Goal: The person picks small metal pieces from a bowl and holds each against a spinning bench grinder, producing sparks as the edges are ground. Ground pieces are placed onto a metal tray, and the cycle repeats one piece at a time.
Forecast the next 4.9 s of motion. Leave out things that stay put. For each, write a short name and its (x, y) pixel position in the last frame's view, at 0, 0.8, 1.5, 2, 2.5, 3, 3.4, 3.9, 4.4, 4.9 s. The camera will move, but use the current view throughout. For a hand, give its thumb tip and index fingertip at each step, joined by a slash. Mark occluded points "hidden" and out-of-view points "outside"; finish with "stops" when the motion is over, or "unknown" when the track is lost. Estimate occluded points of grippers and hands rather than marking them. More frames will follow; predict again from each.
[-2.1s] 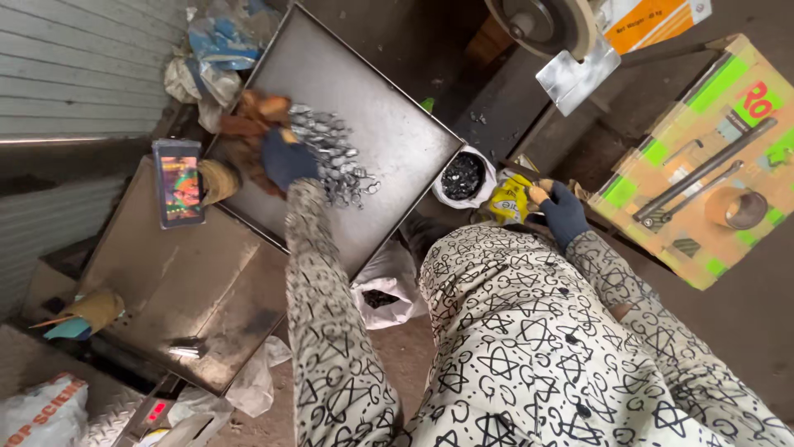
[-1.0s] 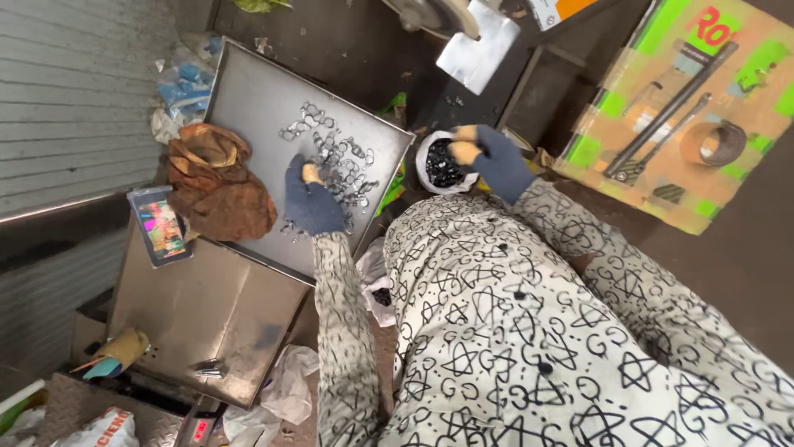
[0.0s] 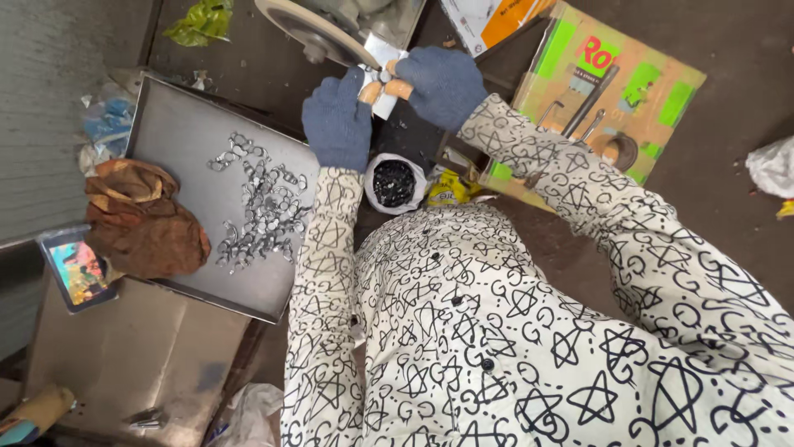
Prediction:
small metal piece: hidden hidden (377, 159) (360, 76) (382, 80) (388, 85) (403, 182) hidden hidden hidden
left hand: (366, 96)/(360, 70) (400, 122)/(391, 104) (369, 171)/(368, 142) (379, 112)/(376, 77) (368, 99)/(355, 72) (389, 101)/(377, 71) (317, 146)/(300, 157) (319, 176)/(307, 160) (367, 86)/(357, 75) (392, 95)/(379, 80)
right hand: (385, 93)/(393, 76) (409, 60)/(410, 47) (386, 167)/(386, 144) (415, 108)/(417, 75) (388, 95)/(394, 75) (408, 90)/(405, 74) (416, 154)/(405, 165) (369, 176)/(364, 164) (386, 90)/(402, 72) (399, 86)/(397, 71)

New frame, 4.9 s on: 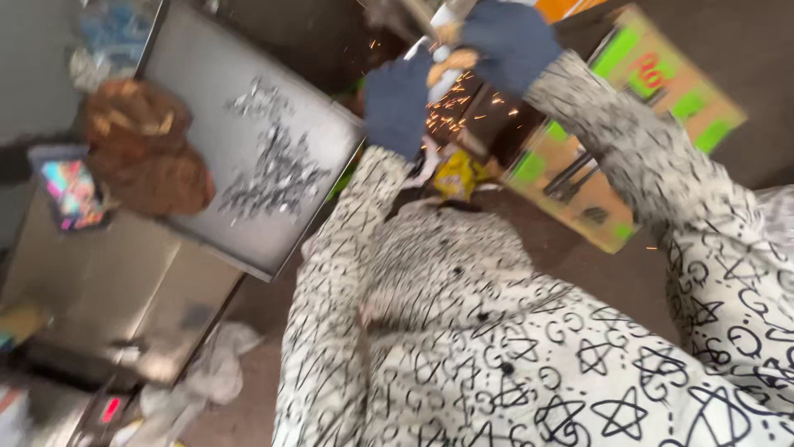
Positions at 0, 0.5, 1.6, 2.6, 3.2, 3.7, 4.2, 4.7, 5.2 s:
small metal piece: hidden hidden hidden hidden hidden (425, 101) (439, 51) (441, 55) hidden
left hand: (437, 72)/(427, 52) (292, 131)/(274, 109) (402, 83)/(385, 58) (411, 81)/(408, 51) (300, 76)/(289, 60) (407, 91)/(409, 69) (409, 67)/(411, 42) (425, 82)/(429, 57) (286, 115)/(282, 98)
right hand: (451, 66)/(451, 49) (411, 179)/(409, 178) (434, 89)/(445, 61) (462, 55)/(453, 41) (432, 155)/(438, 157) (423, 118)/(429, 88) (441, 71)/(454, 48) (446, 62)/(443, 42) (390, 183)/(389, 179)

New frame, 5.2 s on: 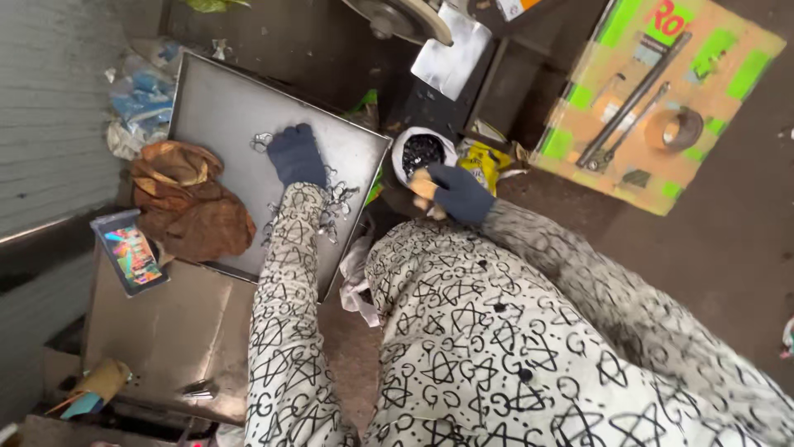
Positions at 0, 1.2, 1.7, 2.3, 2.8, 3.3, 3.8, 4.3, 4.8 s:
small metal piece: hidden (445, 56) (462, 162) hidden hidden hidden hidden hidden hidden
small metal piece: hidden hidden hidden hidden hidden hidden hidden (451, 71) (443, 52)
left hand: (308, 144)/(300, 129) (432, 79)/(425, 56) (401, 133)/(382, 115) (435, 75)/(426, 47) (429, 74)/(421, 45) (459, 108)/(449, 79) (347, 146)/(344, 126) (437, 92)/(416, 59) (413, 81)/(409, 48)
right hand: (420, 188)/(418, 184) (468, 55)/(452, 36) (469, 134)/(458, 149) (456, 85)/(459, 53) (450, 73)/(457, 44) (496, 43)/(500, 32) (438, 170)/(439, 160) (465, 88)/(471, 50) (458, 64)/(454, 45)

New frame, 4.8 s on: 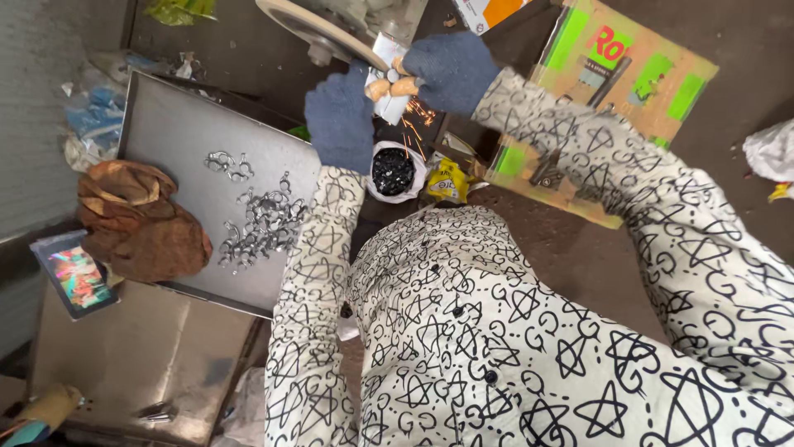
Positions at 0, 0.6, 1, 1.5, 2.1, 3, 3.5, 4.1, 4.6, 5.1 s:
small metal piece: (392, 75) (428, 105) hidden hidden hidden hidden hidden hidden hidden hidden
small metal piece: hidden hidden hidden hidden hidden hidden hidden (391, 64) (394, 74) (420, 141)
left hand: (366, 101)/(360, 70) (401, 133)/(387, 105) (323, 163)/(306, 138) (382, 92)/(370, 67) (375, 100)/(368, 75) (401, 110)/(386, 87) (283, 174)/(277, 157) (371, 90)/(359, 54) (378, 103)/(366, 69) (382, 145)/(365, 117)
right hand: (405, 87)/(401, 68) (437, 96)/(429, 85) (381, 192)/(384, 159) (399, 88)/(407, 64) (402, 96)/(403, 72) (408, 67)/(408, 60) (372, 199)/(371, 187) (395, 90)/(401, 67) (405, 88)/(402, 67) (432, 122)/(420, 133)

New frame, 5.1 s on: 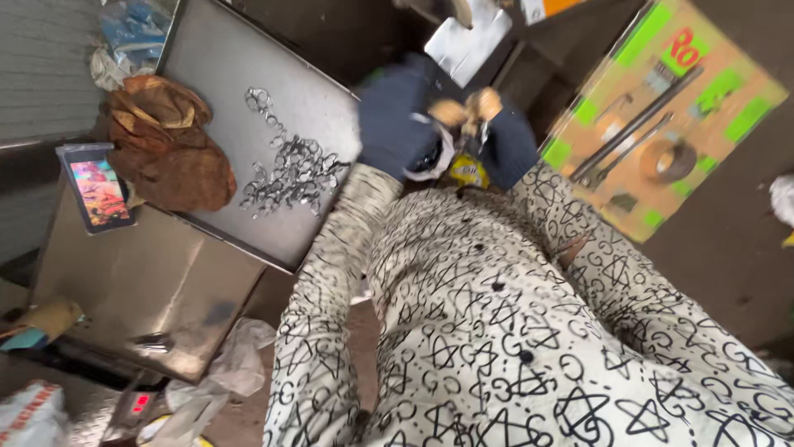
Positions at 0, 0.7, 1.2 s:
small metal piece: hidden (392, 122) (462, 37)
left hand: (433, 111)/(421, 77) (376, 123)/(375, 101) (436, 54)/(430, 19)
right hand: (490, 96)/(473, 106) (413, 146)/(419, 120) (464, 57)/(478, 29)

